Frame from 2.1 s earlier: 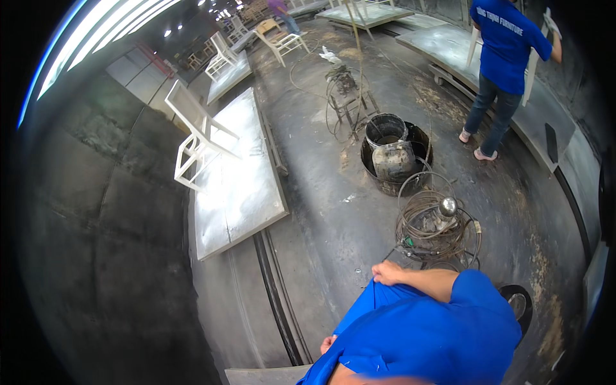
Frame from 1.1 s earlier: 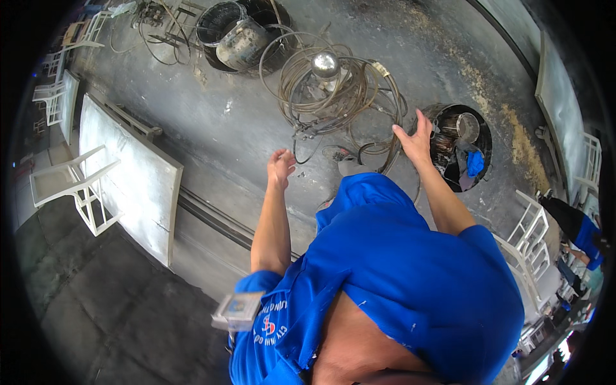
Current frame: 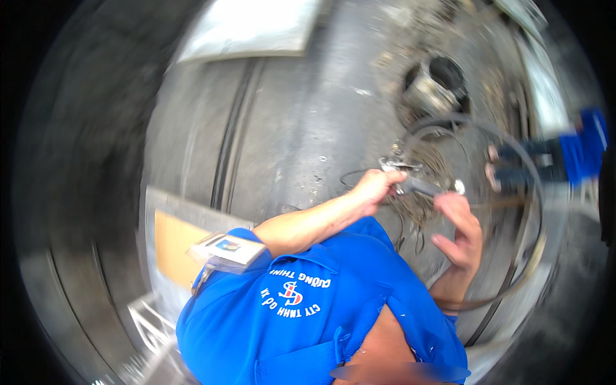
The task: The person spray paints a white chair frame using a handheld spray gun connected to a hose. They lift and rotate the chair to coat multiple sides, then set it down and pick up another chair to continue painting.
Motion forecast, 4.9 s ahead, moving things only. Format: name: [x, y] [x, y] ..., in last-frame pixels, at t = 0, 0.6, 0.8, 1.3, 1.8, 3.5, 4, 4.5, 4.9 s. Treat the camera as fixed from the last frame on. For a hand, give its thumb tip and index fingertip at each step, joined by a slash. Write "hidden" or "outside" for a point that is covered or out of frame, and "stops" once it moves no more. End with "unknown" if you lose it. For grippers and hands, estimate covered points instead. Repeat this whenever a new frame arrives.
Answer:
spray gun with hose: [402, 173] [305, 203] [295, 197] [255, 223] [252, 211] [264, 214] [226, 240] [119, 272] [67, 309]
left hand: [403, 176]/[404, 180] [286, 200]/[308, 209] [235, 242]/[241, 235] outside outside unknown
right hand: [426, 244]/[432, 212] [323, 198]/[301, 194] [311, 195]/[289, 189] [268, 225]/[251, 220] [264, 215]/[249, 207] [269, 223]/[251, 215] [229, 248]/[215, 240] [115, 280]/[110, 257] [71, 315]/[54, 299]

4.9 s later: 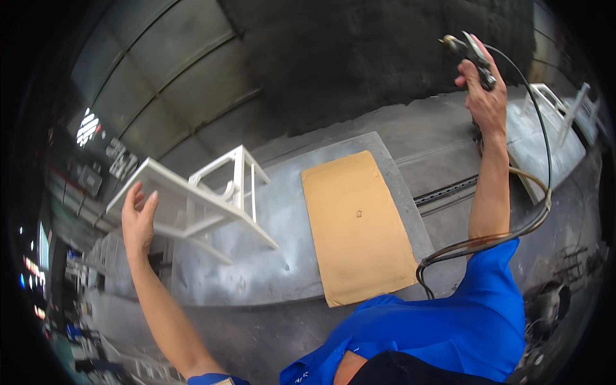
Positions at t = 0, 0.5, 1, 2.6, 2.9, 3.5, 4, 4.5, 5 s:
spray gun with hose: [474, 58] [450, 45] [387, 19] [229, 192] [226, 188] [218, 194] [228, 163] [220, 175] [308, 182]
white cane-back chair frame: [200, 207] [199, 200] [202, 196] [186, 215] [186, 214] [190, 215] [190, 212] [190, 214] [201, 224]
left hand: [153, 193]/[139, 180] [159, 159]/[147, 157] [150, 168]/[144, 167] [117, 201]/[115, 180] [118, 200]/[114, 182] [111, 204]/[109, 183] [112, 206]/[110, 184] [113, 202]/[111, 184] [111, 200]/[107, 193]
right hand: [465, 58]/[469, 39] [431, 41]/[445, 23] [362, 16]/[386, 1] [224, 199]/[224, 181] [224, 195]/[221, 177] [215, 199]/[210, 189] [222, 168]/[223, 156] [218, 181]/[215, 171] [302, 184]/[311, 172]

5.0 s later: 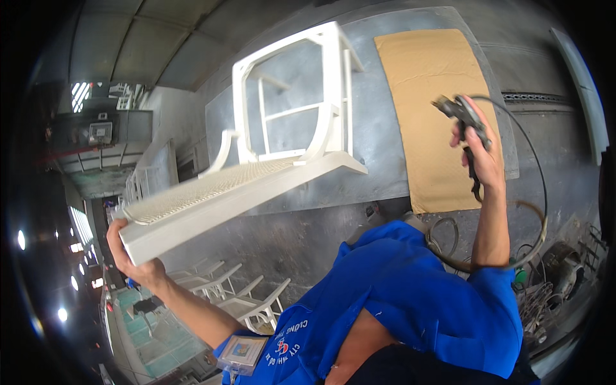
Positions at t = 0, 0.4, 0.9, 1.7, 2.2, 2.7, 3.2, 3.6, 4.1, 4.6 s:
spray gun with hose: [464, 117] [489, 177] [385, 251] [265, 140] [253, 137] [279, 131] [228, 146] [234, 146] [268, 160] [323, 284]
white cane-back chair frame: [269, 154] [278, 103] [266, 130] [312, 94] [307, 103] [304, 100] [304, 101] [306, 98] [302, 97] [315, 89]
left hand: [134, 225]/[122, 212] outside [210, 71]/[208, 69] [265, 137]/[257, 133] [264, 139]/[256, 135] [265, 138]/[257, 134] [266, 137]/[258, 133] stops
right hand: [464, 126]/[460, 95] [494, 189]/[493, 157] [373, 280]/[408, 229] [259, 143]/[258, 124] [246, 139]/[247, 122] [271, 135]/[275, 116] [224, 152]/[222, 133] [228, 152]/[227, 132] [260, 160]/[265, 144] [317, 279]/[329, 275]

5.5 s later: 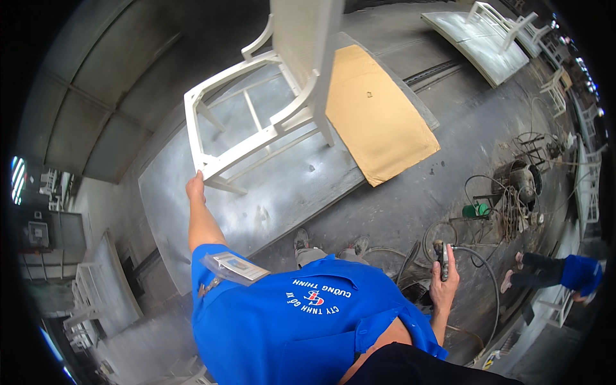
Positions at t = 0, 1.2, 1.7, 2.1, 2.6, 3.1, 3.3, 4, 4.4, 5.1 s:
spray gun with hose: [443, 259] [289, 196] [241, 127] [221, 105] [226, 126] [313, 178] [417, 251] [446, 230] [436, 157] [394, 139]
white cane-back chair frame: [274, 96] [264, 112] [249, 114] [239, 121] [240, 122] [277, 105] [278, 113] [275, 91] [287, 73] [238, 132]
left hand: [200, 169]/[197, 177] [215, 171]/[224, 172] [217, 168]/[227, 171] [220, 166]/[231, 170] [219, 166]/[230, 170] [212, 170]/[219, 170] [203, 172]/[203, 174] [328, 72]/[294, 57] [333, 49]/[306, 43] [259, 175]/[229, 188]
right hand: [435, 262]/[447, 245] [290, 206]/[282, 173] [240, 137]/[234, 115] [220, 117]/[219, 97] [224, 136]/[222, 113] [316, 191]/[302, 156] [406, 262]/[415, 232] [436, 249]/[449, 214] [448, 164]/[451, 137] [390, 117]/[379, 109]

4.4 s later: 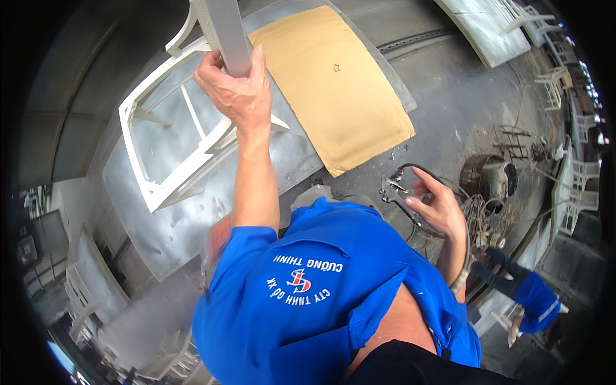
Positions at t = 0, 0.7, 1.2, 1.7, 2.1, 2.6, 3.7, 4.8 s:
spray gun with hose: [397, 191] [350, 151] [324, 130] [299, 127] [279, 125] hidden [451, 120] [435, 76]
white cane-back chair frame: [197, 101] [167, 160] [141, 168] [110, 203] [108, 188] [177, 124] [356, 90] [345, 70]
left hand: [263, 50]/[220, 51] [184, 243]/[163, 249] [147, 271]/[151, 258] [87, 326]/[83, 311] [59, 298]/[63, 290] [36, 180]/[47, 174] [243, 29]/[238, 43] [282, 77]/[289, 81]
right hand: [408, 204]/[422, 166] [347, 129]/[336, 111] [272, 112]/[272, 84] [222, 148]/[217, 133] [220, 137]/[215, 127] [351, 127]/[348, 108] [461, 116]/[458, 112] [421, 47]/[420, 54]

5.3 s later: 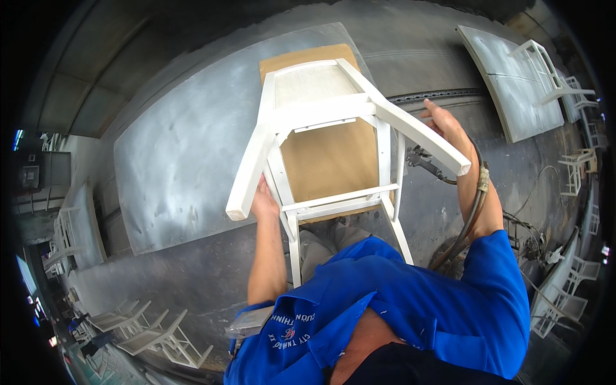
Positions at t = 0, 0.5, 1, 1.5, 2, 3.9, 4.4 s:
spray gun with hose: [424, 162] [431, 205] [405, 259] [432, 243] [540, 173] [302, 78] [289, 78]
left hand: [252, 174]/[257, 170] [435, 300]/[442, 279] [427, 346]/[436, 333] [408, 365]/[421, 356] [429, 307]/[437, 297] [340, 245]/[340, 227] [340, 242]/[337, 225]
right hand: [424, 101]/[419, 117] [479, 113]/[472, 124] [401, 261]/[412, 235] [419, 227]/[427, 215] [536, 158]/[532, 151] [308, 82]/[312, 68] [296, 81]/[298, 67]

